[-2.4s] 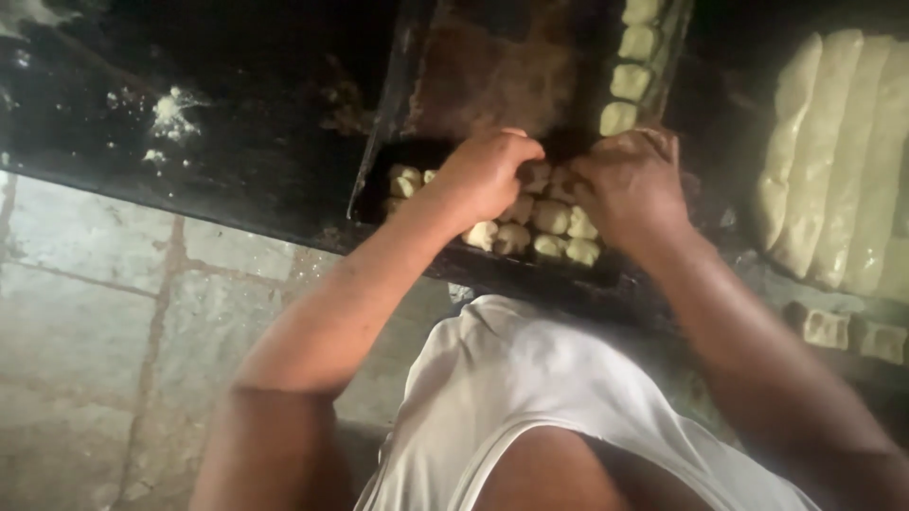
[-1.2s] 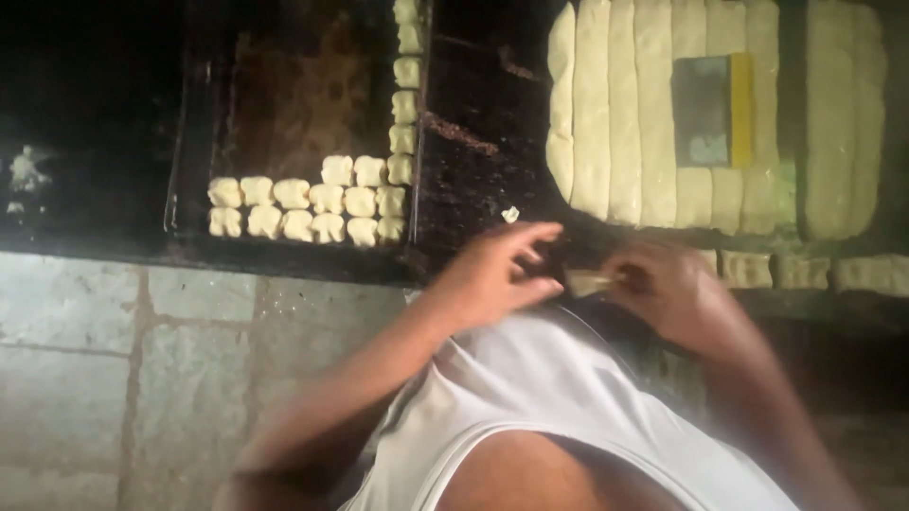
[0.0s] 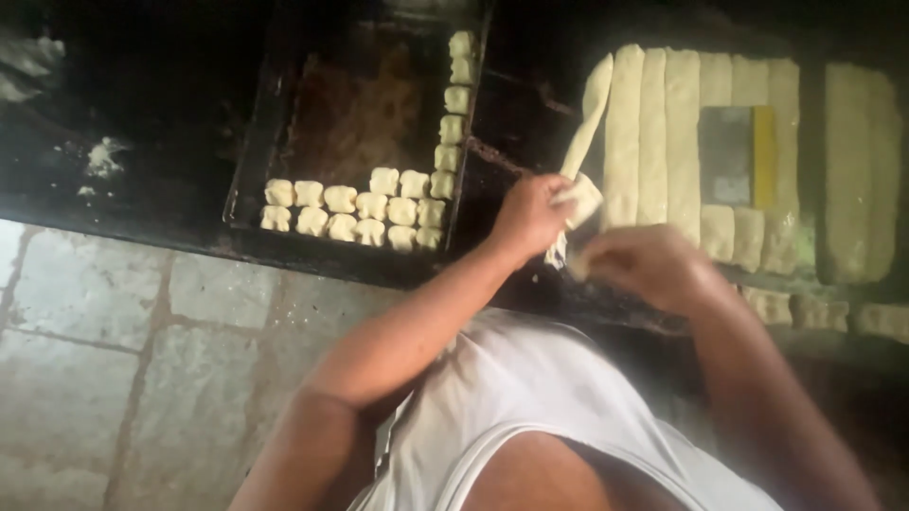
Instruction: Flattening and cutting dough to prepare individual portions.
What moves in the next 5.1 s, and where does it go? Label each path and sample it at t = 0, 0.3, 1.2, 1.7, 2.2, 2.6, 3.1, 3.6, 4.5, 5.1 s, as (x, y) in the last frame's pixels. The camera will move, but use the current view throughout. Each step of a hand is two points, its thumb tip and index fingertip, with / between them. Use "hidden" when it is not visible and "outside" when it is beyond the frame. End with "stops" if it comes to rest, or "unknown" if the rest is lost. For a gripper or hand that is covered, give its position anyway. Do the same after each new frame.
small dough piece: (579, 200) (624, 235) (676, 253) (623, 242) (560, 224) (544, 240) (526, 214) (477, 193) (390, 156) (346, 148)
small dough piece: (724, 283) (724, 283) (724, 283) (724, 283) (724, 283) (724, 283) (724, 283) hidden hidden (630, 278)
left hand: (575, 203)/(578, 183) (626, 252)/(623, 233) (641, 240)/(644, 233) (612, 261)/(610, 226) (570, 216)/(574, 211) (555, 235)/(542, 213) (409, 191)/(400, 152) (365, 174)/(352, 149) (392, 174)/(396, 168) (576, 269)/(585, 235)
right hand: (591, 282)/(584, 270) (635, 228)/(635, 212) (652, 256)/(662, 249) (618, 231)/(630, 220) (585, 257)/(588, 248) (550, 226)/(542, 207) (555, 209)/(556, 192) (461, 179)/(460, 147) (717, 186)/(713, 190) (654, 284)/(658, 274)

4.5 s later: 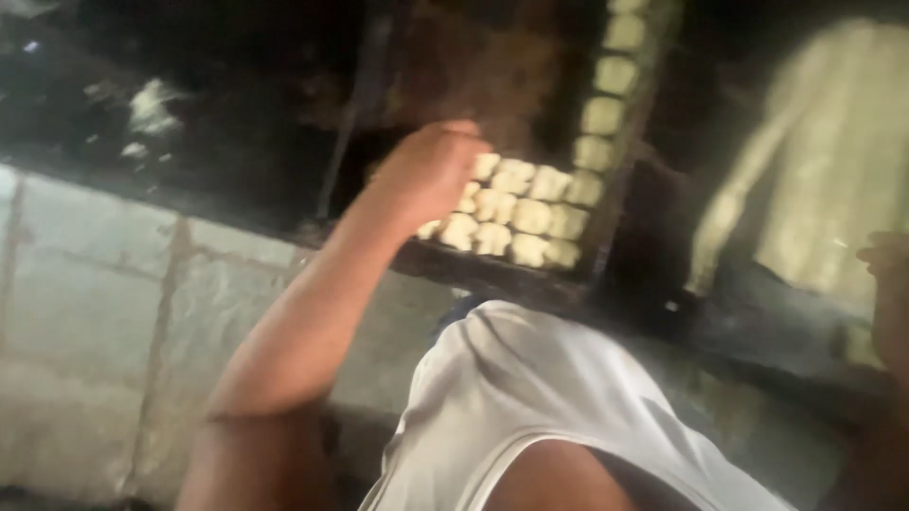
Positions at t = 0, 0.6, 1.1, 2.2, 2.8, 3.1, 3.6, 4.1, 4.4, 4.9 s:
long dough strip: (746, 168) (746, 168) (751, 130) (744, 162) stops
small dough piece: (483, 165) (464, 181) stops
small dough piece: hidden (725, 335) (688, 192) (793, 337) (765, 336) (722, 302) (622, 269) (650, 230) (479, 145) (454, 165)
left hand: (466, 173)/(472, 166) (687, 332)/(703, 293) (668, 191)/(661, 183) (778, 314)/(783, 299) (742, 339)/(761, 311) (713, 308)/(719, 276) (613, 241)/(586, 165) (423, 200)/(410, 163) (414, 180)/(403, 145) (435, 168)/(452, 155)
right hand: (842, 242)/(833, 243) (750, 343)/(755, 331) (640, 271)/(638, 256) (773, 345)/(797, 330) (772, 317)/(789, 315) (729, 332)/(749, 324) (642, 259)/(646, 222) (658, 221)/(653, 213) (500, 141)/(507, 125) (642, 154)/(636, 137)

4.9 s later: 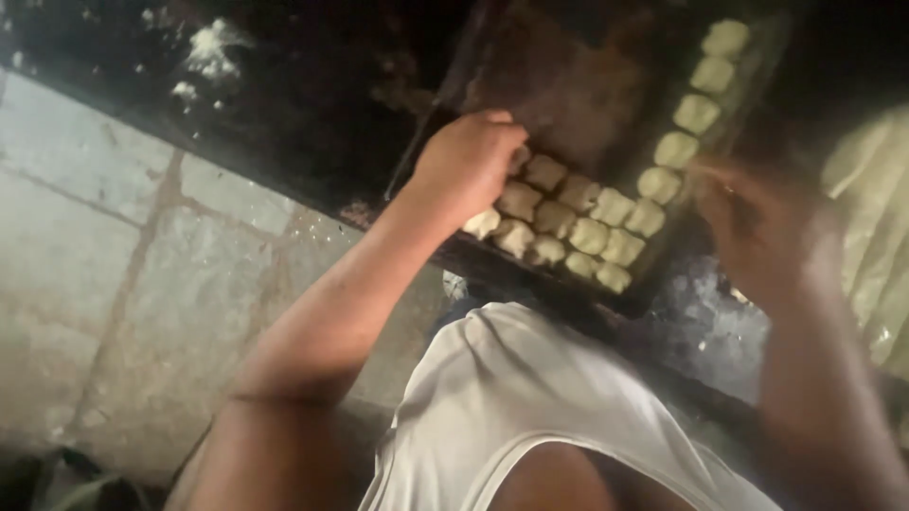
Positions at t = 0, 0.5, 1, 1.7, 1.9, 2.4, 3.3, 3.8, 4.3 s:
long dough strip: (845, 163) (845, 163) (845, 163) (846, 215) (858, 245) stops
small dough piece: hidden hidden (657, 310) (700, 248) (745, 299) (777, 344) (733, 312) (687, 276) (669, 264)
left hand: (495, 156)/(514, 146) (557, 148)/(576, 103) (673, 325)/(677, 303) (702, 267)/(722, 245) (776, 357)/(781, 320) (796, 344)/(799, 327) (726, 330)/(738, 295) (691, 270)/(693, 260) (662, 262)/(669, 247)
right hand: (708, 179)/(703, 162) outside (719, 335)/(722, 316) (720, 339)/(710, 319) (767, 308)/(783, 284) (777, 367)/(803, 365) (733, 353)/(761, 362) (719, 373)/(702, 351) (682, 301)/(694, 305)

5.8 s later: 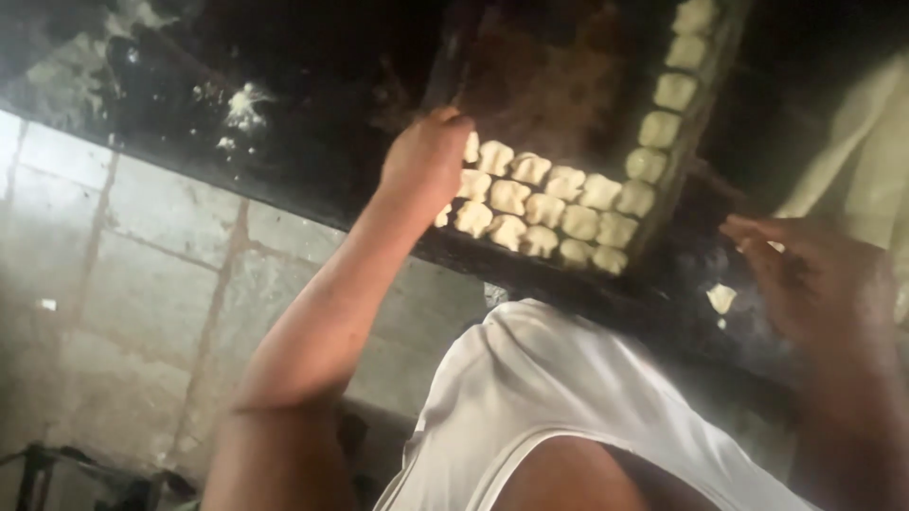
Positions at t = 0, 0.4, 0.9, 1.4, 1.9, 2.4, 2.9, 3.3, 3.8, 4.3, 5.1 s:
long dough strip: (831, 149) (831, 149) (831, 149) (831, 149) (831, 149) (764, 150) (728, 164) stops
small dough piece: (467, 146) (472, 144) (436, 146) (394, 148) stops
small dough piece: outside outside outside (836, 396) (620, 219) (712, 204) (783, 288) (790, 311) (792, 327) (746, 298) (624, 268)
left hand: (445, 150)/(461, 136) (472, 148)/(489, 117) (505, 156)/(518, 115) (741, 371)/(756, 323) (614, 229)/(612, 189) (715, 209)/(720, 195) (778, 296)/(783, 296) (794, 293)/(795, 286) (788, 350)/(768, 319) (762, 324)/(762, 299) (554, 219)/(540, 170)
right hand: (742, 234)/(739, 224) (850, 289)/(835, 267) unknown

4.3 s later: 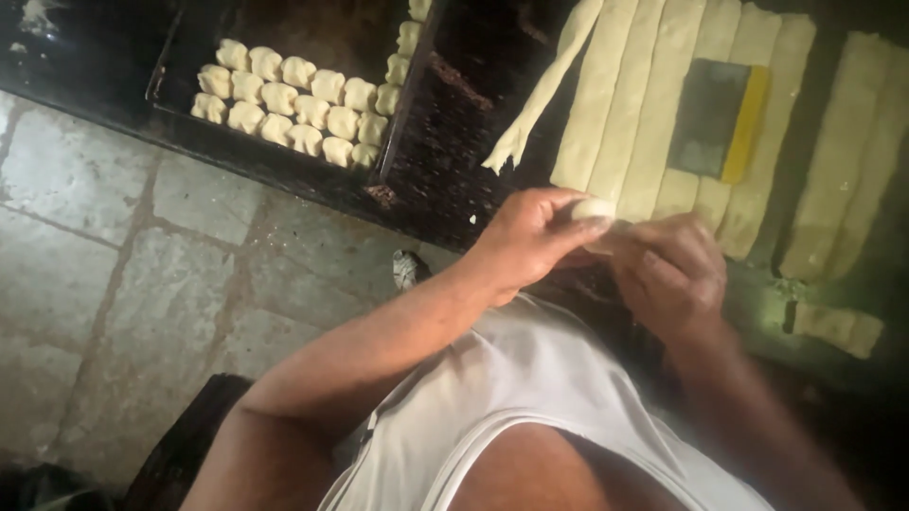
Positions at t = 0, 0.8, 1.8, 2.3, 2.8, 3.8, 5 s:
small dough piece: (594, 210) (505, 204) (429, 96) (422, 100) (418, 93) (407, 78) (407, 78)
small dough piece: (825, 325) (825, 325) hidden hidden (847, 326) (661, 249) (510, 186)
left hand: (601, 227)/(607, 210) (412, 137)/(397, 90) (427, 101)/(429, 95) (420, 106)/(433, 94) (456, 111)/(472, 79) (641, 241)/(644, 228) (513, 214)/(525, 197)
right hand: (605, 247)/(614, 240) (515, 189)/(523, 182) (515, 153)/(513, 137) (665, 254)/(672, 251) (841, 349)/(887, 324) (655, 266)/(667, 258) (536, 201)/(547, 186)

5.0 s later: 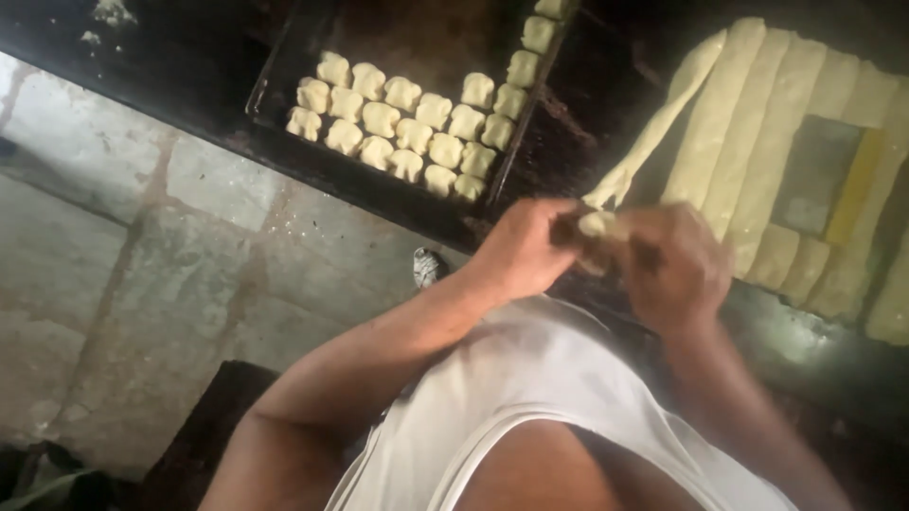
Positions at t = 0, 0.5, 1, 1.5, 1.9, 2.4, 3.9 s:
small dough piece: (598, 227) (554, 195) (476, 69) (465, 90) (470, 99) (482, 96) (488, 66)
left hand: (588, 250)/(599, 231) (561, 204)/(551, 202) (465, 116)/(450, 79) (468, 107)/(488, 91) (479, 102)/(484, 102) (485, 98)/(482, 101) (583, 254)/(598, 232)
right hand: (607, 235)/(621, 221) (586, 206)/(582, 195) (514, 80)/(525, 76) (542, 134)/(546, 114) (599, 162)/(606, 139) (705, 307)/(712, 285) (699, 153)/(708, 122)

